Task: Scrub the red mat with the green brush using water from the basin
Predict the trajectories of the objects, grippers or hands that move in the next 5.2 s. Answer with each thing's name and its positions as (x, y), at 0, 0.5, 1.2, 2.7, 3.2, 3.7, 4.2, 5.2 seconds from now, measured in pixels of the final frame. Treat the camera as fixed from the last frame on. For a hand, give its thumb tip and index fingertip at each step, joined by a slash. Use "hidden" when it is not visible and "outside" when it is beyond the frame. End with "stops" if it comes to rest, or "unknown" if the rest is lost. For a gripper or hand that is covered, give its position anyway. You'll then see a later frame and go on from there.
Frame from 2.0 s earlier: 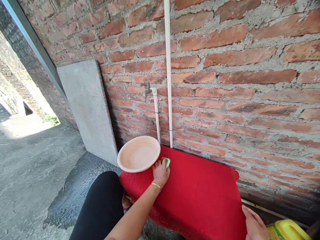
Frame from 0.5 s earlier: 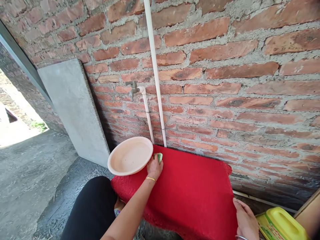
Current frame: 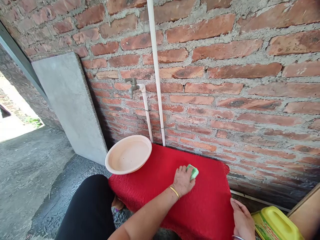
green scrub brush: (192, 172) (179, 161) (164, 149) hidden (199, 184) (163, 159) (218, 210) (209, 201)
left hand: (193, 179)/(191, 168) (180, 169)/(178, 160) (165, 153)/(162, 148) unknown

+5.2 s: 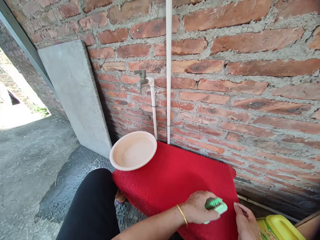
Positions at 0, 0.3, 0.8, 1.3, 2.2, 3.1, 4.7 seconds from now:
green scrub brush: (215, 206) (169, 158) (209, 195) (172, 158) (181, 159) (196, 168) (195, 159)
left hand: (218, 214)/(216, 198) (169, 161)/(168, 154) (211, 206)/(210, 189) (173, 161)/(171, 154) (181, 163)/(180, 155) (193, 168)/(192, 161) (195, 163)/(191, 155)

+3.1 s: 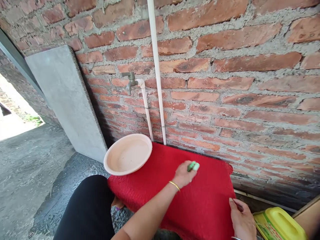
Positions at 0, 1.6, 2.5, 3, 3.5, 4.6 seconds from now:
green scrub brush: (193, 167) (191, 157) (186, 166) (183, 172) (188, 177) (185, 177)
left hand: (190, 167)/(188, 160) (192, 162)/(188, 154) unknown

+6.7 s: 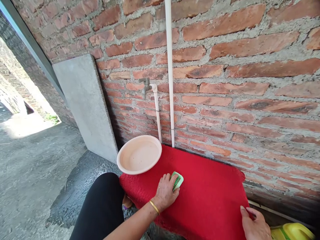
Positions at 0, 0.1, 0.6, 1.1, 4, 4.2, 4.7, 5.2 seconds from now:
green scrub brush: (177, 181) (183, 188) (202, 212) (174, 180) (188, 191) (188, 191) (186, 191) (183, 193)
left hand: (176, 189)/(177, 176) (183, 197)/(184, 183) (204, 228)/(205, 204) (173, 188)/(175, 175) (167, 180)/(167, 171) (168, 180)/(168, 171) (168, 180)/(169, 171) (166, 180)/(167, 172)
right hand: (245, 204)/(246, 209) (244, 204)/(247, 209) (243, 205)/(246, 209) (243, 205)/(246, 208) (222, 196)/(225, 186) (200, 196)/(192, 180) (190, 197)/(191, 188) unknown

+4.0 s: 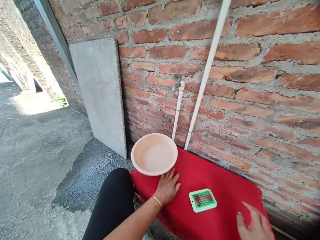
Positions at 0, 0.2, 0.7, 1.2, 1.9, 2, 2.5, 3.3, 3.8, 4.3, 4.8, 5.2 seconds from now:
green scrub brush: (202, 200) (203, 200) (200, 199) (198, 202) (195, 205) (208, 210) (202, 201) (189, 183) (231, 210) (185, 175) (210, 186) (180, 166)
left hand: (179, 184)/(179, 174) (181, 185)/(180, 174) (181, 184)/(181, 175) (179, 184)/(180, 176) (175, 182)/(177, 175) (175, 182)/(177, 175) (175, 180)/(177, 175) (174, 181)/(177, 175) (175, 182)/(178, 175) (170, 180)/(175, 169) (169, 181)/(176, 167) (173, 178)/(175, 166)
right hand: (241, 212)/(244, 202) (214, 207)/(205, 188) (204, 206)/(204, 196) unknown

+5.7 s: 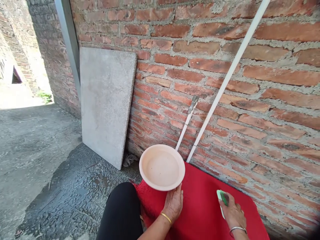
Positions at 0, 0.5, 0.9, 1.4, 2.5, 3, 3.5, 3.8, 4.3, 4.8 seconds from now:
green scrub brush: (223, 201) (187, 176) (232, 200) (185, 173) (241, 207) (235, 210) (227, 214) (255, 230) (251, 230) (204, 212)
right hand: (222, 197)/(225, 192) (187, 177)/(188, 171) (229, 193)/(232, 191) (184, 174)/(185, 167) (240, 206)/(241, 199) (237, 215)/(237, 207) (231, 219)/(229, 208) (254, 230)/(256, 224) (251, 232)/(251, 224) (208, 218)/(204, 204)

